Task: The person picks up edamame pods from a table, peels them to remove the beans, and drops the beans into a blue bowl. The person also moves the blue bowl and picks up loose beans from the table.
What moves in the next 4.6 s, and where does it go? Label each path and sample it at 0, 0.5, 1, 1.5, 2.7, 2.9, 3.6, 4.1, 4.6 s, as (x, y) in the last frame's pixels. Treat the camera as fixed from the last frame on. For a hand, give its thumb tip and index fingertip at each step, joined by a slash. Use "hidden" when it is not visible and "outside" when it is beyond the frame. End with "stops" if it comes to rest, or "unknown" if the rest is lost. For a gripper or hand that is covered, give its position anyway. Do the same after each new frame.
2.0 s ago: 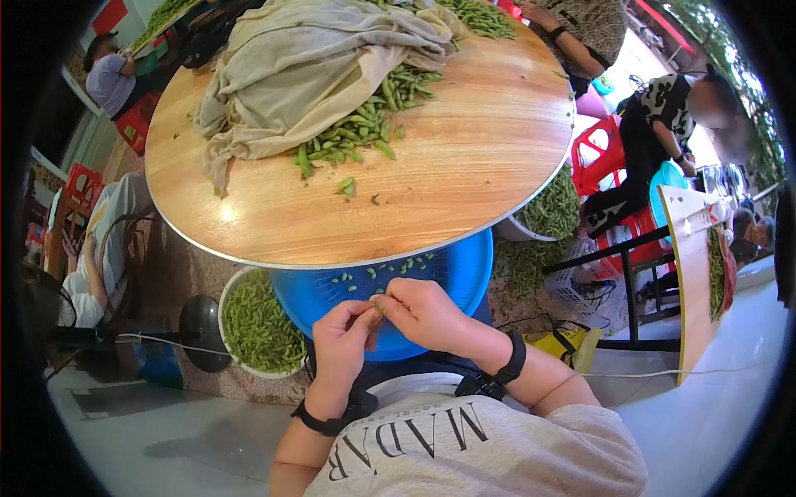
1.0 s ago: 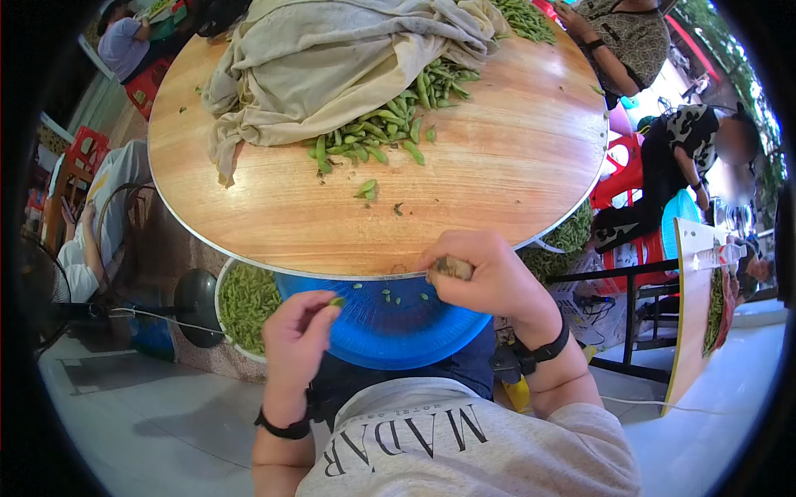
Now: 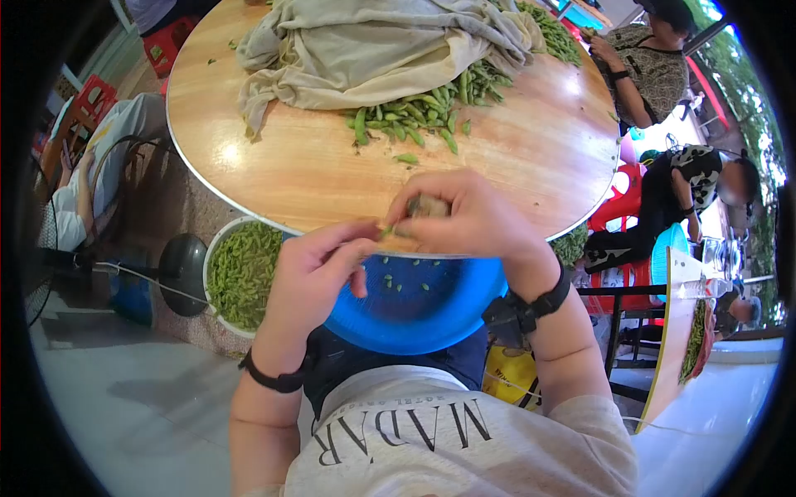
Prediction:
green edamame pod: (387, 230) (392, 284) (391, 298) (389, 309) (376, 297) hidden hidden hidden hidden
green edamame pod: (407, 159) (407, 159) (407, 159) (407, 159) (407, 159) (407, 159) (360, 183) (325, 202) hidden
left hand: (367, 245)/(372, 237) (387, 295)/(384, 281) (389, 307)/(385, 297) (379, 306)/(383, 304) (371, 300)/(367, 302) (267, 292)/(265, 286) (238, 300)/(236, 295) (236, 309)/(235, 304) (213, 308)/(209, 297)
right hand: (405, 229)/(398, 221) (409, 260)/(402, 295) (396, 287)/(403, 310) (396, 303)/(409, 318) (423, 304)/(417, 297) (487, 201)/(489, 183) (353, 179)/(361, 154) (338, 201)/(338, 170) (294, 208)/(296, 178)

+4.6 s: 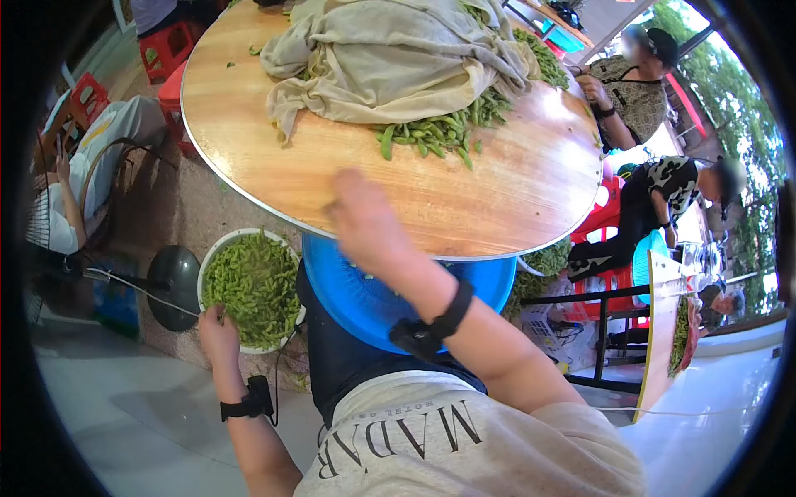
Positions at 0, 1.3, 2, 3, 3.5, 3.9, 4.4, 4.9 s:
green edamame pod: (387, 142) (386, 192) (428, 271) (427, 292) (429, 300) (429, 312) (291, 301) hidden
green edamame pod: (464, 157) (464, 157) (464, 157) (464, 157) (464, 157) (464, 157) (464, 157) (444, 222)
left hand: (223, 318)/(218, 307) (402, 177)/(402, 173) (428, 282)/(429, 264) (424, 287)/(432, 291) (428, 307)/(427, 294) (428, 305)/(427, 289) (295, 294)/(296, 281) (429, 248)/(430, 232)
right hand: (335, 213)/(337, 184) (463, 273)/(449, 273) (445, 254)/(435, 283) (444, 286)/(443, 300) (442, 298)/(440, 287) (443, 316)/(443, 307) (479, 235)/(475, 229) (459, 221)/(455, 233)

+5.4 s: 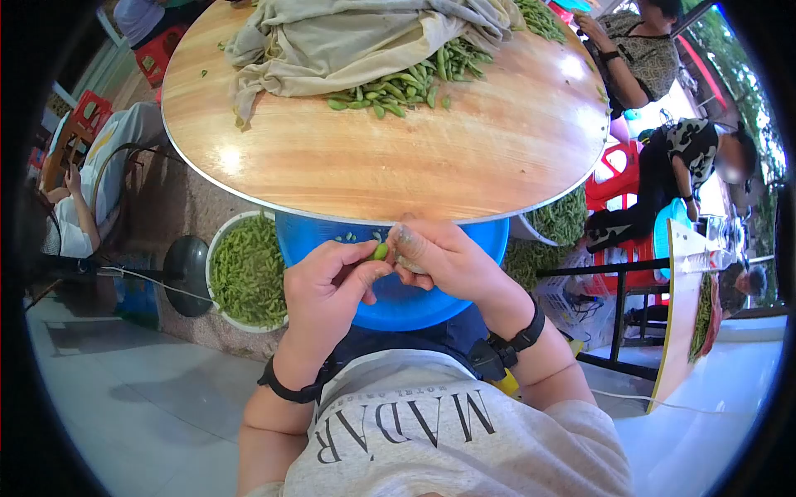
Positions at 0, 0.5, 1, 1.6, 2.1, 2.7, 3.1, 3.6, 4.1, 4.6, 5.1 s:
green edamame pod: (381, 251) (378, 268) (378, 273) hidden hidden hidden hidden hidden hidden hidden hidden
small green edamame pod: (446, 102) (446, 102) (446, 102) (446, 102) (454, 133) (405, 263) (410, 263) (402, 261) (393, 268) (382, 269) (381, 271)
left hand: (379, 264)/(376, 246) (376, 276)/(375, 269) (365, 266)/(369, 274) (257, 279)/(251, 265) (321, 254)/(321, 231) (391, 255)/(399, 244) (400, 268)/(404, 261) (398, 264)/(400, 256) (383, 261)/(387, 264) (378, 260)/(375, 259) (377, 266)/(380, 263)
right hand: (398, 230)/(391, 266) (380, 247)/(388, 278) (373, 286)/(395, 273) (443, 192)/(441, 182) (463, 139)/(459, 130) (429, 257)/(424, 280) (429, 244)/(421, 272) (409, 247)/(408, 267) (400, 274)/(411, 264) (386, 274)/(389, 267) (392, 274)/(391, 258)

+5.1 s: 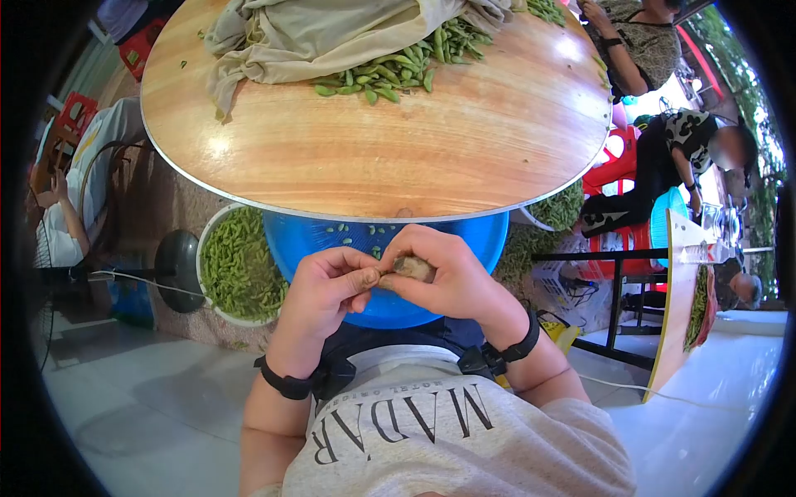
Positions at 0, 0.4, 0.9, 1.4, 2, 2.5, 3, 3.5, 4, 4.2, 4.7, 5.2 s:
small green edamame pod: (377, 273) (392, 281) (294, 272) hidden hidden hidden hidden hidden hidden hidden hidden hidden
green edamame pod: (428, 81) (428, 81) (428, 81) (436, 116) (380, 265) (379, 280) (378, 266) (381, 278) (387, 277) (387, 264) (380, 273) hidden
left hand: (372, 269)/(376, 266) (382, 277)/(384, 276) (294, 282)/(291, 268) (293, 260)/(294, 231) (383, 285)/(376, 271) (380, 292)/(373, 280) (363, 272)/(375, 280) (369, 282)/(374, 285) (382, 277)/(384, 279) (376, 262)/(381, 267) (359, 283)/(364, 277) (251, 265)/(247, 249)
right hand: (389, 279)/(388, 261) (396, 283)/(396, 269) (433, 215)/(432, 205) (458, 126)/(455, 118) (400, 246)/(395, 277) (385, 262)/(393, 287) (384, 274)/(392, 284) (394, 279)/(400, 266) (402, 277)/(396, 262) (400, 275)/(405, 261) (400, 276)/(395, 262) (397, 100)/(406, 86)

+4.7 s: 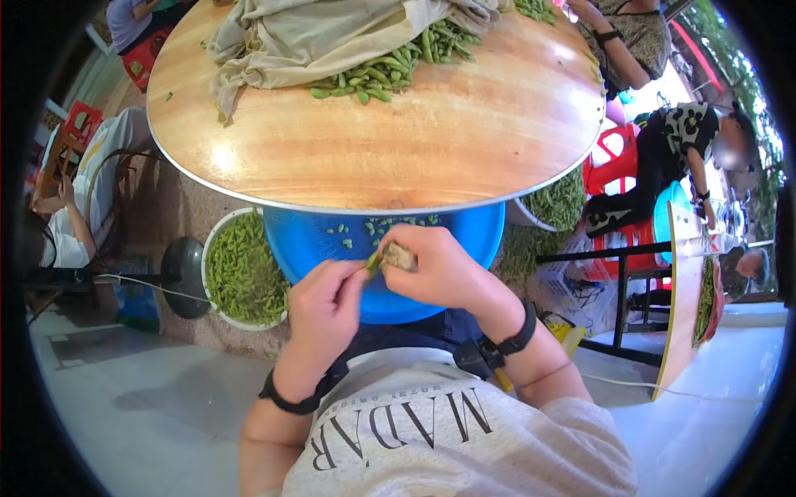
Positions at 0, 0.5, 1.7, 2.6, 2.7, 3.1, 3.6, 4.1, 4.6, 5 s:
blue plastic bowl: (383, 245) (383, 245) (414, 212) (388, 251) stops
green edamame pod: hidden (381, 95) (551, 239) (437, 278) (421, 284) (406, 261) (398, 238) (389, 223) (391, 232) hidden
left hand: (351, 271)/(356, 266) (248, 256)/(246, 241) (385, 257)/(397, 243) (408, 299)/(410, 281) (408, 285)/(413, 277) (400, 271)/(397, 257) (385, 239)/(387, 233) (384, 217)/(384, 211) (387, 228)/(394, 229) (229, 262)/(225, 241)
right hand: (391, 264)/(386, 251) (387, 99)/(396, 86) (547, 254)/(549, 242) (450, 281)/(447, 270) (435, 282)/(431, 271) (422, 236)/(414, 277) (405, 221)/(408, 247) (400, 200)/(399, 222) (405, 235)/(409, 222) (420, 68)/(425, 58)

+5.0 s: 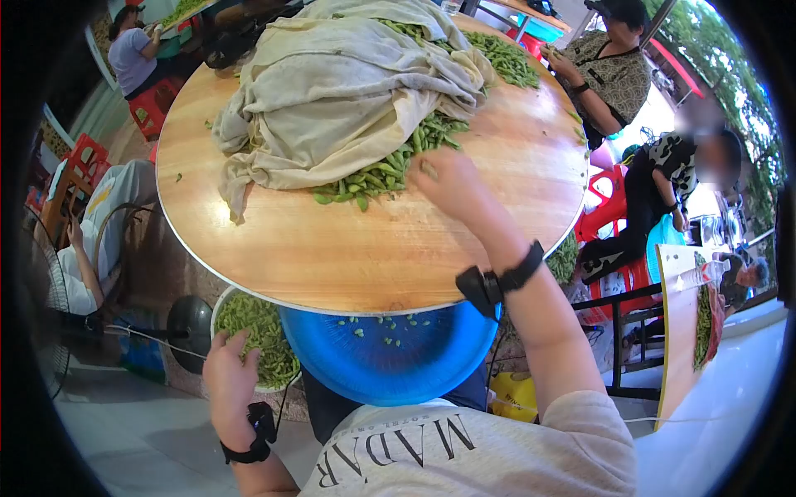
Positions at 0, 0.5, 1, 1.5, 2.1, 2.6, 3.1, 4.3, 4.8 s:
bunch of green edamame pods: (382, 175) (393, 163) (398, 183) (401, 215) stops
green edamame pod: hidden hidden hidden hidden (413, 264) (401, 278) (394, 308) (394, 317) (386, 343)
left hand: (252, 350)/(247, 332) (330, 210)/(332, 189) (383, 203)/(385, 168) (317, 252)/(320, 231) (410, 276)/(414, 259) (406, 293)/(401, 276) (401, 319)/(394, 301) (391, 327)/(396, 316) (384, 350)/(378, 342)
right hand: (412, 176)/(416, 163) (439, 119)/(442, 114) (419, 178)/(409, 160) (473, 238)/(463, 220) (424, 275)/(419, 282) (436, 258)/(423, 278) (403, 290)/(401, 314) (423, 313)/(413, 320) (390, 324)/(395, 352)

